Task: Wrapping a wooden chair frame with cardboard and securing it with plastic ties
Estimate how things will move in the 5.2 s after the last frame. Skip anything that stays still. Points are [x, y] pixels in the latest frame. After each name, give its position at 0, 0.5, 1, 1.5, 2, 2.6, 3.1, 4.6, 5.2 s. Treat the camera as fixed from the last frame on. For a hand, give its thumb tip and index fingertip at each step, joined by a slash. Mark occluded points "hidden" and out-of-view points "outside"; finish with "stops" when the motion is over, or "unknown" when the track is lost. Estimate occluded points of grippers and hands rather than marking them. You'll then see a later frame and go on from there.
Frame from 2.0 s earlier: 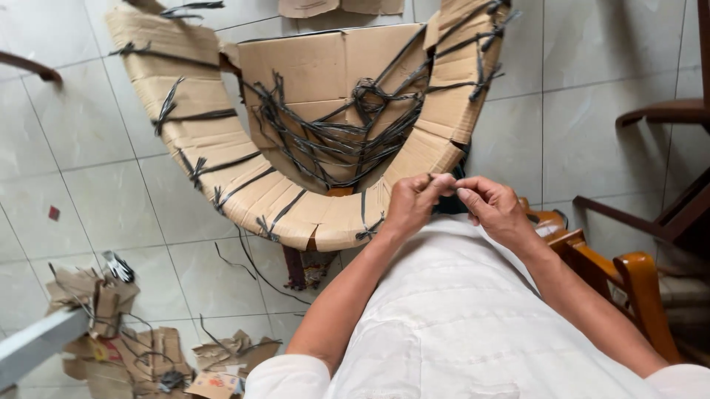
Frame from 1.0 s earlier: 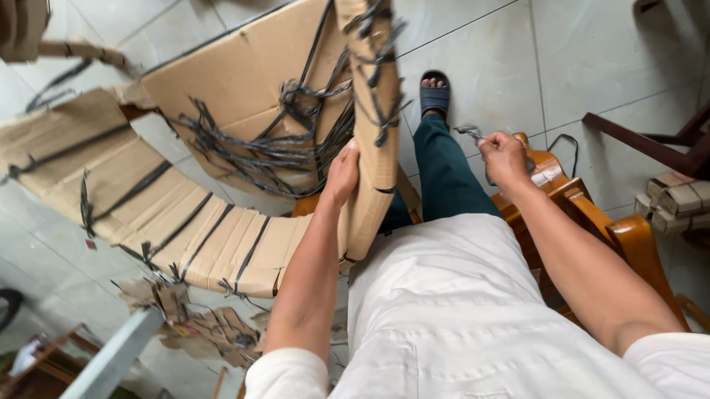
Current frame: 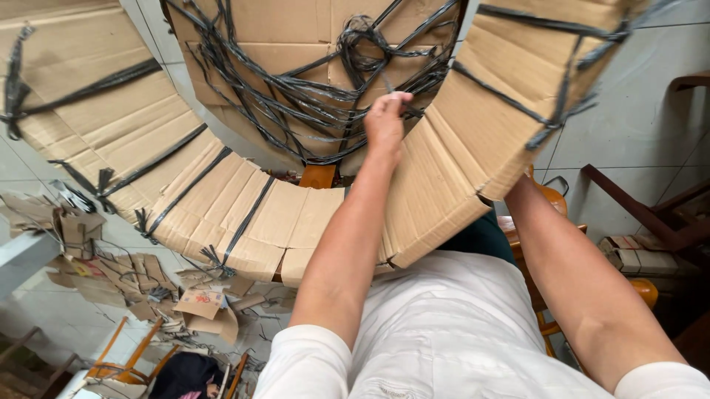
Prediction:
black plastic tie strip: [390, 91] [538, 201] [528, 204] [505, 215] [507, 206] [526, 220] [548, 214] [508, 191] [490, 209]
left hand: [399, 93]/[407, 93] [377, 133]/[390, 138] [506, 186]/[513, 180] [494, 198]/[507, 203] [496, 192]/[503, 197] [520, 197]/[506, 205] [513, 189]/[508, 185] [531, 165]/[506, 167] [497, 232]/[488, 207]
right hand: [463, 159]/[460, 162] [552, 204]/[536, 217] [551, 231]/[553, 234] [538, 230]/[526, 204] [535, 231]/[533, 241] [578, 248]/[560, 265] [612, 250]/[586, 261] [500, 210]/[505, 212] [500, 202]/[492, 204]

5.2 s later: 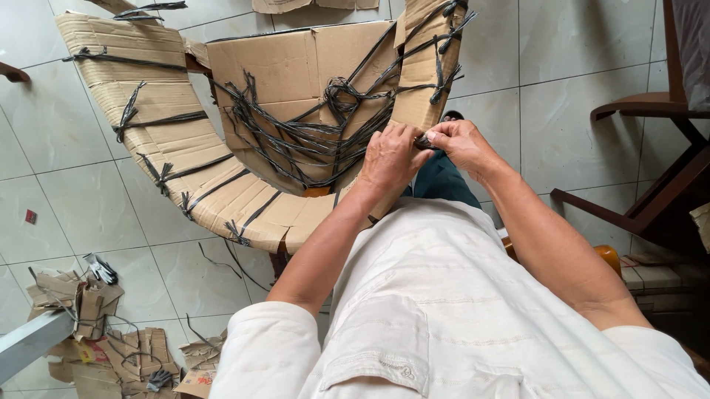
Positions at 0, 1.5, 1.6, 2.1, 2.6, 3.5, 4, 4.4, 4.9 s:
black plastic tie strip: [423, 140] [422, 133] [423, 134] [445, 141] [438, 128] [427, 125] [427, 124] [427, 129] [429, 131]
left hand: [430, 154]/[419, 135] [415, 131]/[408, 136] [410, 133]/[401, 137] [431, 123]/[433, 134] [432, 135]/[436, 133] [432, 125]/[426, 125] [427, 137]/[418, 106] [422, 135]/[419, 100] [423, 135]/[426, 102]
right hand: [428, 134]/[425, 139] [429, 130]/[427, 132] [440, 132]/[441, 136] [479, 152]/[476, 160] [453, 107]/[441, 119] [436, 127]/[434, 131] [433, 125]/[435, 130] [431, 129]/[427, 125] [429, 133]/[430, 131]

